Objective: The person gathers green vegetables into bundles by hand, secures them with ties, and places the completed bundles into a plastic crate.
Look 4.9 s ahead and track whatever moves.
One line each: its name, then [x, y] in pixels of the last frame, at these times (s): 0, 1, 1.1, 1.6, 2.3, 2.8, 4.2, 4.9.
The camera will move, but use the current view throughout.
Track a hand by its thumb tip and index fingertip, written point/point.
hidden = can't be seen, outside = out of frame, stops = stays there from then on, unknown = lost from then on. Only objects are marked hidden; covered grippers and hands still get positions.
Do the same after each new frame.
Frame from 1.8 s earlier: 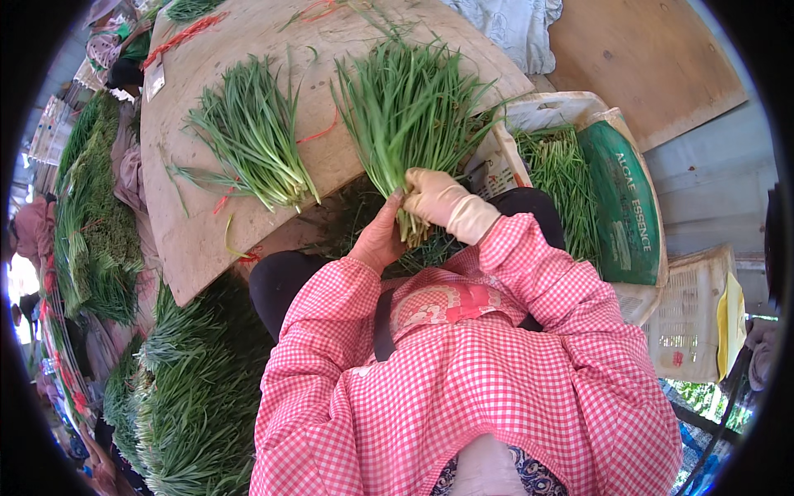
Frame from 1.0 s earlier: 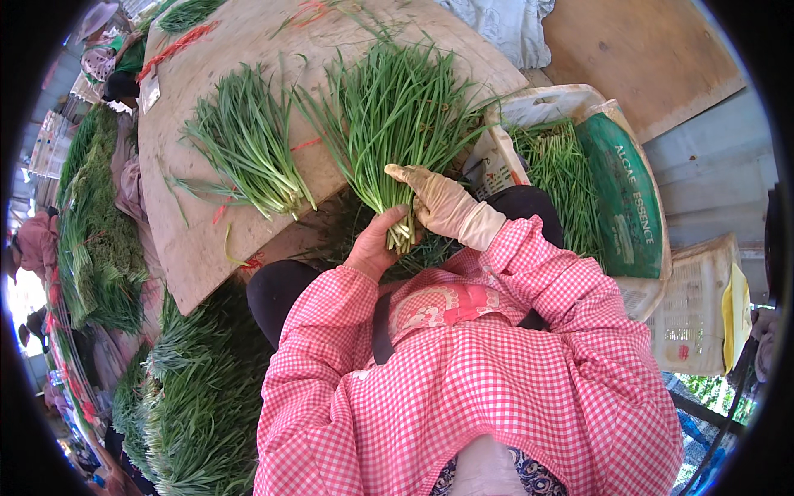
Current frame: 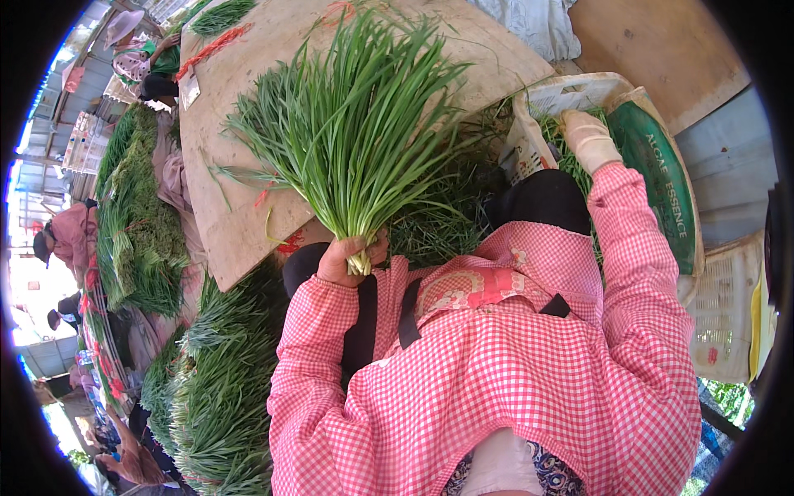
large bunch of green chives: [366, 149] [365, 131] [363, 137] [368, 134] [367, 143] [382, 138] [382, 135] [374, 140]
left hand: [355, 244]/[375, 220] [382, 231]/[385, 204] [380, 235]/[386, 207] [382, 234]/[388, 205] [385, 233]/[391, 207] [394, 232]/[399, 207] [378, 218]/[408, 200] [397, 223]/[405, 202]
right hand: [564, 125]/[567, 123] [459, 238]/[460, 212] [431, 230]/[435, 212] [415, 202]/[418, 188] [434, 165]/[434, 148] [457, 134]/[465, 136] [409, 188]/[388, 179] [406, 179]/[415, 154]

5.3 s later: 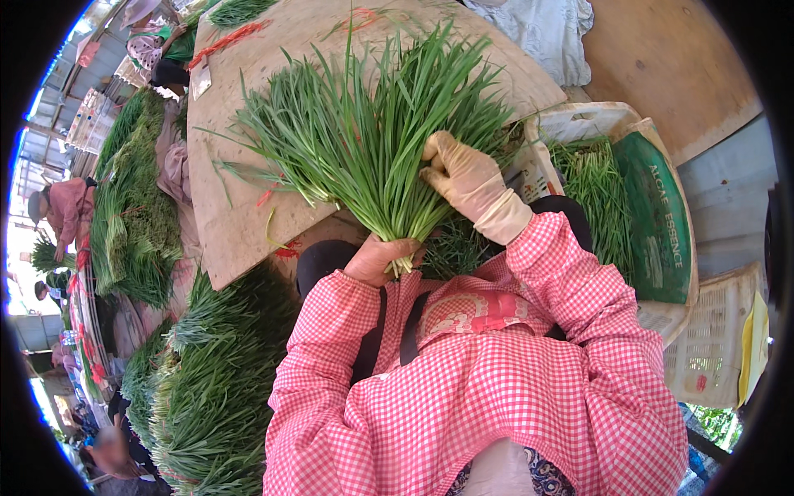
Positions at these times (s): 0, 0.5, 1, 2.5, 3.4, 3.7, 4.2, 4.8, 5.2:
large bunch of green chives: [392, 151] [399, 147] [403, 150] [377, 148] [373, 151] [367, 156] [389, 153] stops
left hand: [414, 243]/[425, 217] [401, 233]/[418, 210] [401, 243]/[419, 223] [388, 242]/[398, 218] [384, 240]/[395, 216] [357, 232]/[376, 206] [397, 260]/[406, 236] [387, 251]/[395, 230] [390, 257]/[398, 233]
right hand: [431, 172]/[435, 154] [490, 143]/[480, 136] [445, 195]/[449, 187] [414, 179]/[417, 163] [493, 128]/[499, 129] [498, 231]/[493, 212] [448, 192]/[431, 188] [607, 127]/[600, 115] [450, 228]/[428, 197]

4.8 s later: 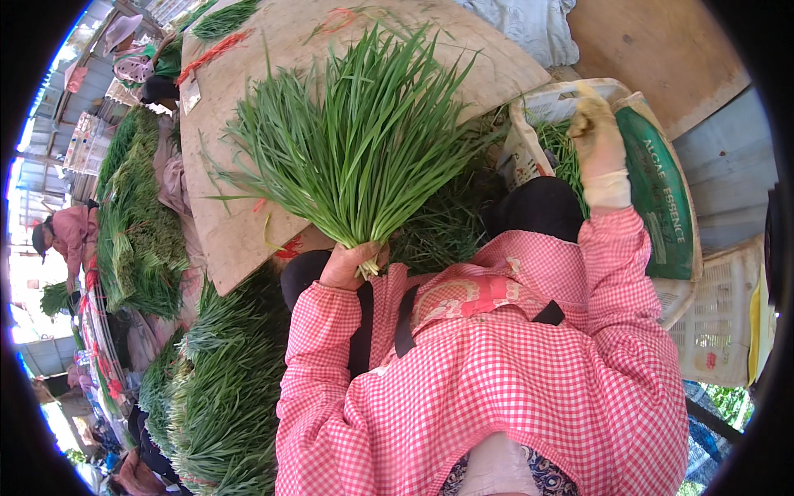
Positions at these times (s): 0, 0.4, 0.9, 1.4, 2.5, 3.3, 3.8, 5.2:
large bunch of green chives: [366, 151] [365, 154] [343, 155] [342, 156] [372, 160] [352, 159] [373, 154] [371, 106]
left hand: [375, 245]/[383, 223] [378, 250]/[386, 227] [345, 243]/[358, 215] [338, 235]/[354, 210] [397, 269]/[404, 241] [385, 246]/[389, 231] [392, 261]/[397, 238] [404, 179]/[396, 144]
right hand: [586, 101]/[578, 90] [435, 217]/[410, 189] [528, 157]/[527, 148] [481, 214]/[477, 192] [384, 170]/[378, 133] [552, 65]/[566, 72] [424, 203]/[383, 166] [386, 198]/[368, 140]

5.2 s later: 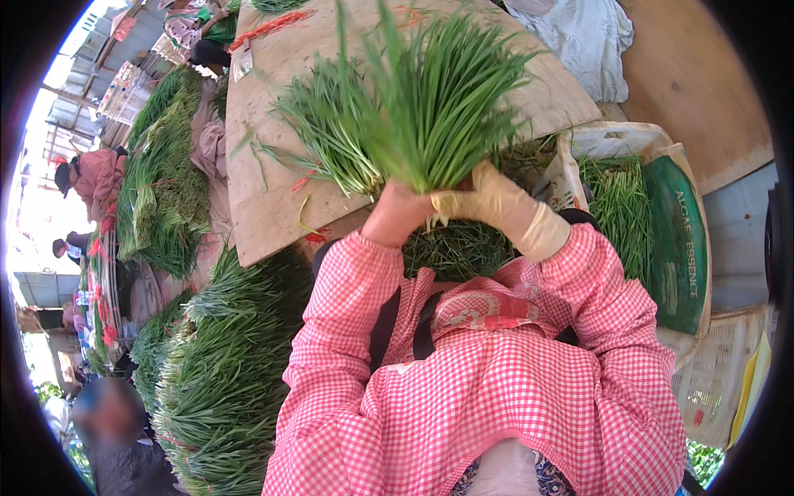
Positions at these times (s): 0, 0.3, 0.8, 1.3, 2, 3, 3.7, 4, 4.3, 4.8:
large bunch of green chives: [434, 114] [472, 77] [471, 135] [450, 173] [419, 145] [363, 143] [345, 159] stops
left hand: [453, 190]/[451, 155] [449, 166]/[434, 132] [474, 234]/[446, 191] [431, 194]/[464, 197] [433, 153]/[450, 137] [388, 148]/[394, 140] [362, 155]/[375, 149] [365, 159]/[381, 152] [358, 161]/[373, 149] [371, 164]/[385, 150]
right hand: [438, 207]/[426, 146] [424, 150]/[419, 134] [464, 188]/[446, 191] [476, 219]/[435, 235] [475, 290]/[475, 305] [463, 253]/[454, 252] [450, 255]/[445, 242] [435, 239]/[434, 260] [480, 234]/[483, 231] [505, 247]/[498, 242]

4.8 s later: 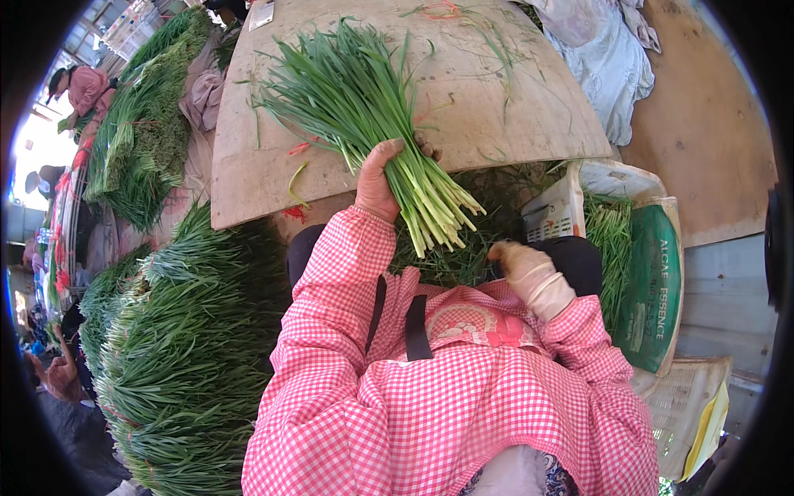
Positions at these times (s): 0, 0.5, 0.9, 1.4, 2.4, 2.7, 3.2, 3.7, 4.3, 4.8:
large bunch of green chives: [372, 130] [474, 141] [496, 122] [493, 125] [494, 146] [506, 84] [488, 51] [445, 133] [445, 139] [336, 129]
left hand: [396, 142]/[412, 131] [481, 224]/[492, 196] [500, 223]/[504, 184] [505, 217]/[498, 181] [503, 225]/[486, 179] [516, 186]/[508, 133] [507, 117]/[504, 85] [457, 161]/[475, 158] [468, 169]/[480, 150] [345, 120]/[372, 127]
right hand: [504, 258]/[497, 252] [486, 197]/[471, 174] [491, 174]/[494, 149] [493, 169]/[501, 144] [492, 178]/[497, 160] [501, 132]/[515, 105] [486, 93]/[485, 74] [443, 140]/[449, 127] [476, 139]/[459, 138] [499, 218]/[486, 241]

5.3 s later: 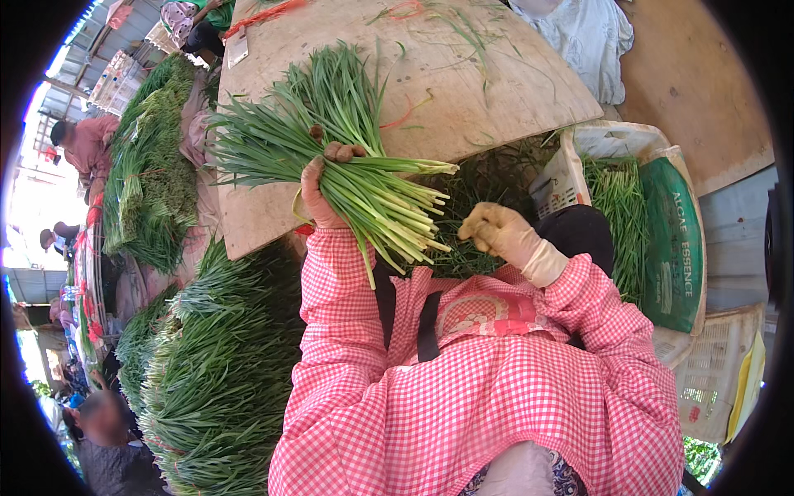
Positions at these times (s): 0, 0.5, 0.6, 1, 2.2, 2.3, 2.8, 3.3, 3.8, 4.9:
large bunch of green chives: [329, 174] [345, 162] [340, 169] [350, 151] [504, 148] [505, 151] [511, 166] [514, 177] [522, 168] [363, 155]
left hand: [315, 159]/[323, 134] [337, 159]/[348, 157] [338, 161]/[346, 138] [383, 162]/[381, 123] [473, 206]/[462, 162] [473, 208]/[464, 163] [475, 213]/[468, 166] [473, 216]/[475, 171] [486, 207]/[481, 159] [379, 143]/[386, 113]
right hand: [467, 223]/[467, 231] [455, 188]/[458, 187] [473, 182]/[475, 186] [468, 235]/[464, 225] [574, 384]/[497, 356] [573, 461]/[482, 431] [558, 195]/[567, 188] [533, 224]/[537, 206] [538, 202]/[529, 208] [474, 220]/[482, 216]

